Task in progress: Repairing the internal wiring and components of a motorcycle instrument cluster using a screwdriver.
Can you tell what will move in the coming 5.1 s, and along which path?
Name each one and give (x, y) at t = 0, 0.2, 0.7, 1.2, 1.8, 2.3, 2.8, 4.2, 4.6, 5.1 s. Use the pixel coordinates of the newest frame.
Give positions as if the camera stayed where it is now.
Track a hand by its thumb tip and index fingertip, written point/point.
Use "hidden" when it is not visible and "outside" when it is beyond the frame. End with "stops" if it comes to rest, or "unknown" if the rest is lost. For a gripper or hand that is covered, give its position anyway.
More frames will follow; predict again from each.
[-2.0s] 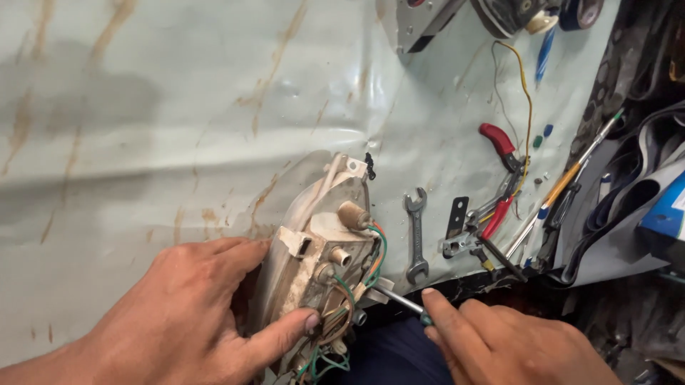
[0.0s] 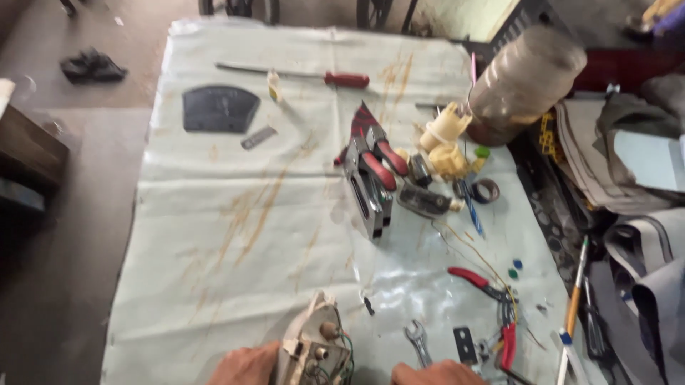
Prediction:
beige motorcycle instrument cluster: (316, 353) (308, 384) (303, 375) (302, 381) (302, 378) (305, 376) (305, 374) (308, 378) (304, 379) (310, 373)
left hand: (287, 368)/(291, 344) outside/(286, 367) outside/(272, 375) outside/(273, 379) outside/(279, 378) outside/(285, 371) outside/(288, 370) outside/(288, 376) outside/(290, 375) outside/(292, 368)

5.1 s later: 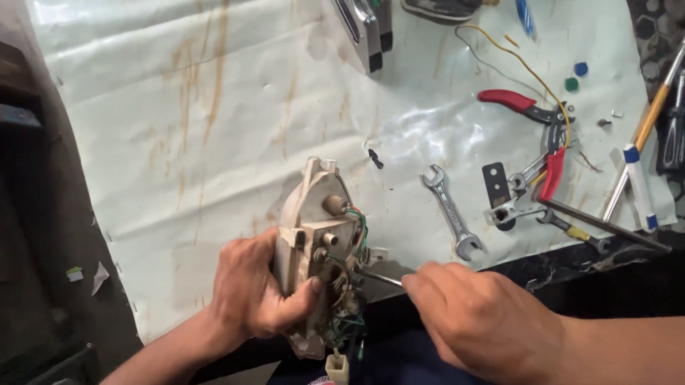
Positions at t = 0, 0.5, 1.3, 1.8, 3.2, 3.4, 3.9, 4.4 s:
green-handled screwdriver: (407, 286) (408, 284) (407, 288) (399, 284) (390, 283) (388, 282) (395, 290) (410, 300)
left hand: (314, 284)/(299, 252) (316, 284)/(307, 245) (317, 283)/(305, 251) (313, 286)/(305, 251) (312, 292)/(295, 263) (311, 291)/(286, 266) (314, 295)/(274, 274) (280, 251)/(269, 259)
right hand: (425, 303)/(422, 287) (419, 309)/(413, 283) (436, 324)/(392, 281) (405, 301)/(391, 285) (398, 292)/(382, 286) (407, 296)/(382, 285) (391, 289)/(374, 282) (410, 307)/(389, 283)

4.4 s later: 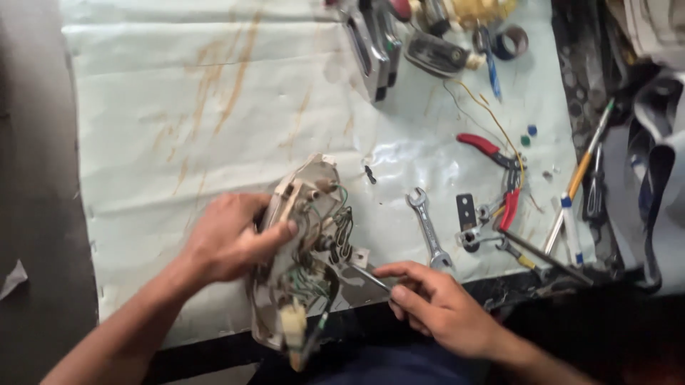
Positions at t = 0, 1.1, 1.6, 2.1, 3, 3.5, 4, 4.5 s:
beige motorcycle instrument cluster: (300, 251) (315, 234) (315, 234) (315, 234) (313, 202) (288, 176) (301, 181) (279, 173)
green-handled screwdriver: (394, 291) (448, 250) (446, 250) (445, 250) (387, 328) (379, 311) (383, 305) (385, 307)
left hand: (289, 225)/(268, 239) (264, 161)/(239, 153) (262, 151)/(238, 143) (250, 143)/(212, 118) (344, 283)/(299, 170) (222, 213)/(306, 175) (238, 230)/(299, 182) (339, 263)/(195, 192)
right hand: (395, 295)/(375, 276) (440, 255)/(450, 234) unknown

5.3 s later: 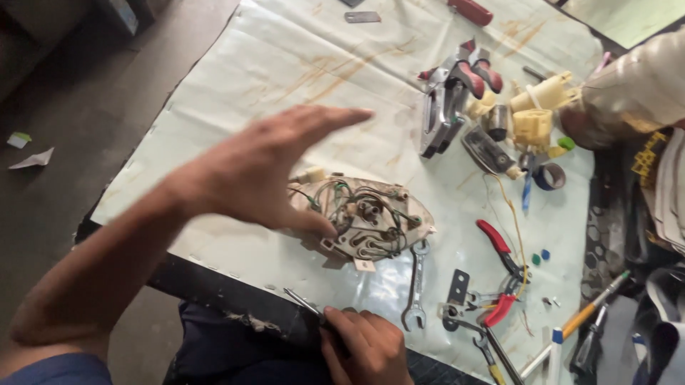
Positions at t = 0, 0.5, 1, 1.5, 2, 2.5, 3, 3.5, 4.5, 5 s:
beige motorcycle instrument cluster: (359, 219) (359, 219) (359, 219) (342, 213) (348, 218) (348, 221) (346, 222) (346, 224) (345, 224) (336, 223)
green-handled screwdriver: (324, 318) (325, 308) (332, 296) (389, 304) (399, 214) (399, 217) (395, 216) (389, 223) (395, 224) (411, 277)
left hand: (320, 248)/(365, 121) (281, 226)/(299, 187) (281, 236)/(316, 154) (295, 240)/(325, 158) (293, 229)/(324, 166) (288, 220)/(319, 167) (288, 226)/(322, 171) (279, 222)/(320, 171) (274, 219)/(320, 170) (282, 226)/(316, 171)
right hand: (324, 333)/(329, 310) (329, 316)/(335, 298) (330, 303)/(343, 288) (392, 318)/(403, 299) (437, 248)/(406, 211) (441, 248)/(404, 212) (427, 240)/(401, 212) (421, 258)/(398, 236) (411, 240)/(400, 220) (445, 310)/(425, 268)

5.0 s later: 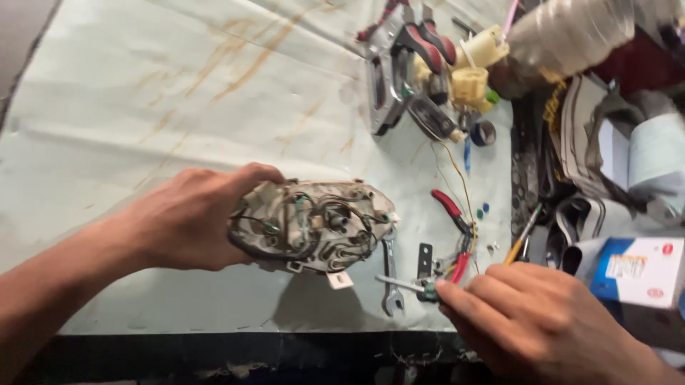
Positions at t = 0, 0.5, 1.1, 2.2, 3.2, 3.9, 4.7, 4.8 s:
green-handled screwdriver: (430, 290) (404, 258) (386, 261) (393, 214) (373, 205) (367, 212) (588, 282) (565, 328)
left hand: (265, 259)/(287, 178) (264, 262)/(288, 172) (259, 258)/(289, 176) (248, 252)/(286, 168) (260, 260)/(283, 171) (254, 266)/(285, 173) (265, 275)/(293, 181) (253, 284)/(270, 221)
right hand: (472, 319)/(446, 282) (447, 278)/(414, 253) (416, 292)/(397, 273) (436, 223)/(406, 208) (412, 216)/(384, 199) (404, 232)/(384, 210) (587, 294)/(570, 278) (560, 317)/(555, 317)

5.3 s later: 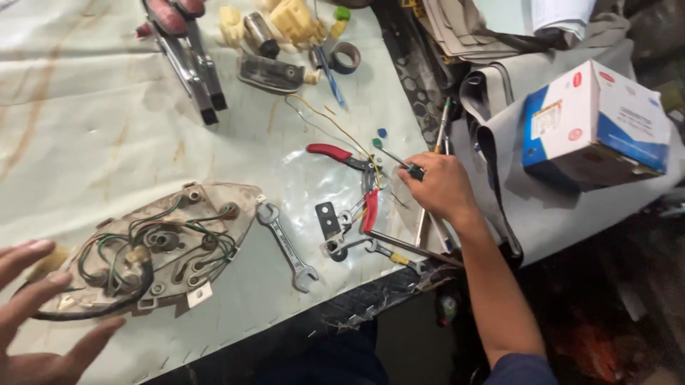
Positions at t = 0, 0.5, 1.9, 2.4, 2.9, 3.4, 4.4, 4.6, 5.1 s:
beige motorcycle instrument cluster: (155, 248) (155, 248) (155, 248) (155, 248) (155, 248) (155, 248) (147, 261) (146, 263) (141, 262)
green-handled screwdriver: (415, 171) (385, 152) (275, 304) (276, 322) (284, 315) (296, 260) (125, 267) (127, 265) (130, 288)
small dark screw: hidden hidden (235, 347) (208, 363) (214, 358) hidden hidden hidden hidden
left hand: (118, 320)/(63, 283) (30, 312)/outside (209, 361)/(220, 356) (195, 364)/(179, 373) (204, 373)/(193, 371) (125, 358)/(95, 310) (113, 344)/(99, 327) (115, 341)/(103, 328) (121, 333)/(99, 321)
right hand: (399, 170)/(406, 160) (390, 159)/(377, 148) (260, 333)/(251, 316) (243, 341)/(232, 316) (247, 335)/(250, 330) (268, 278)/(262, 266) (122, 280)/(89, 268) (120, 274)/(89, 264) (135, 282)/(70, 290)

